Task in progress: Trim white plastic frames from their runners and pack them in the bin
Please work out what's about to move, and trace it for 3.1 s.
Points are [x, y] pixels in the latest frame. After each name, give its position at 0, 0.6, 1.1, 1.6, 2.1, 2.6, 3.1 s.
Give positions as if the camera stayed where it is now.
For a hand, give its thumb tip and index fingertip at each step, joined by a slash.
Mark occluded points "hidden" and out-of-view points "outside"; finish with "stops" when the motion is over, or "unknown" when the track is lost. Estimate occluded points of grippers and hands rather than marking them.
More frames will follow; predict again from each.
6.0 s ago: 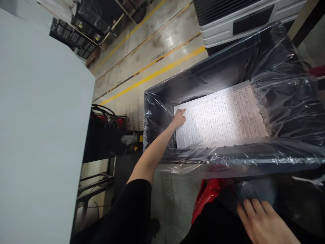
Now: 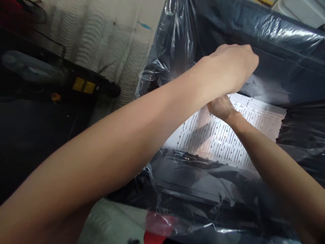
left hand: [225, 85]/[236, 80] [227, 84]/[237, 78] [223, 84]/[234, 79] [225, 86]/[237, 73] [223, 83]/[232, 73] [233, 88]/[239, 82] [237, 93]/[244, 78]
right hand: [208, 99]/[203, 92] [208, 102]/[201, 90] [179, 118]/[174, 111] [180, 119]/[176, 113] [181, 112]/[175, 106] [182, 109]/[176, 98] [182, 119]/[179, 110]

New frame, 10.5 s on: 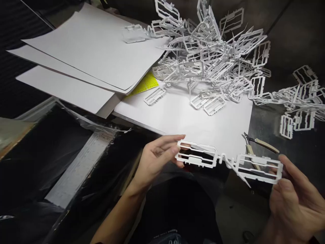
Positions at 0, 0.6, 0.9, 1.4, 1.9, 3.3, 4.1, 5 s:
cutting pliers with cream handles: [255, 147] [255, 147] [255, 147] [256, 150] [226, 163] [217, 111] [248, 153] [233, 153]
white plastic frames on a runner: [227, 161] [222, 161] [223, 162] [214, 133] [219, 134] [207, 116] [212, 134] [212, 140]
left hand: [181, 146]/[184, 136] [180, 144]/[177, 145] [179, 147]/[181, 138] [178, 137]/[177, 130] [182, 138]/[179, 129] [171, 121]/[168, 112] [208, 142]/[211, 124] [206, 146]/[212, 128]
right hand: [276, 174]/[295, 165] [266, 177]/[288, 169] [267, 176]/[278, 186] [257, 160]/[256, 142] [221, 168]/[216, 162] [202, 118]/[214, 114] [245, 154]/[236, 152] [229, 156]/[223, 157]

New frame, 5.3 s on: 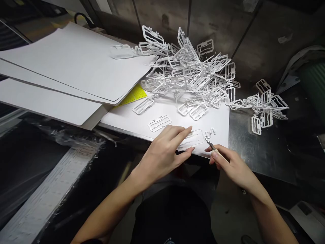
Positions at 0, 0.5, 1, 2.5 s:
cutting pliers with cream handles: [214, 149] [213, 150] [213, 147] [229, 135]
white plastic frames on a runner: [194, 139] [194, 141] [187, 136] hidden
left hand: [190, 145]/[193, 129] [189, 147]/[193, 130] [185, 140]/[187, 126] outside

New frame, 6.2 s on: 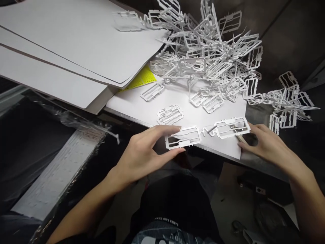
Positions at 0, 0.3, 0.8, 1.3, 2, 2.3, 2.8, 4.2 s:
cutting pliers with cream handles: [242, 136] [230, 155] [217, 150] [217, 152] [218, 151] [220, 151] [227, 148] [258, 133]
white plastic frames on a runner: [208, 132] [207, 126] [205, 126] [211, 132] [215, 134] [214, 134] [211, 124] [232, 157]
white plastic frame: hidden hidden hidden hidden hidden hidden [186, 132] [173, 121]
left hand: [181, 150]/[180, 132] [181, 143]/[181, 126] [178, 125]/[181, 136] [186, 130]/[186, 146] [195, 132]/[192, 146] [198, 145]/[194, 124] [188, 137]/[189, 121] [216, 165]/[229, 137]
right hand: [238, 141]/[241, 123] [226, 157]/[219, 149] [212, 154]/[205, 149] [210, 154]/[201, 148] [213, 156]/[206, 153] [215, 155]/[208, 156] [217, 150]/[215, 150] [231, 150]/[239, 141]

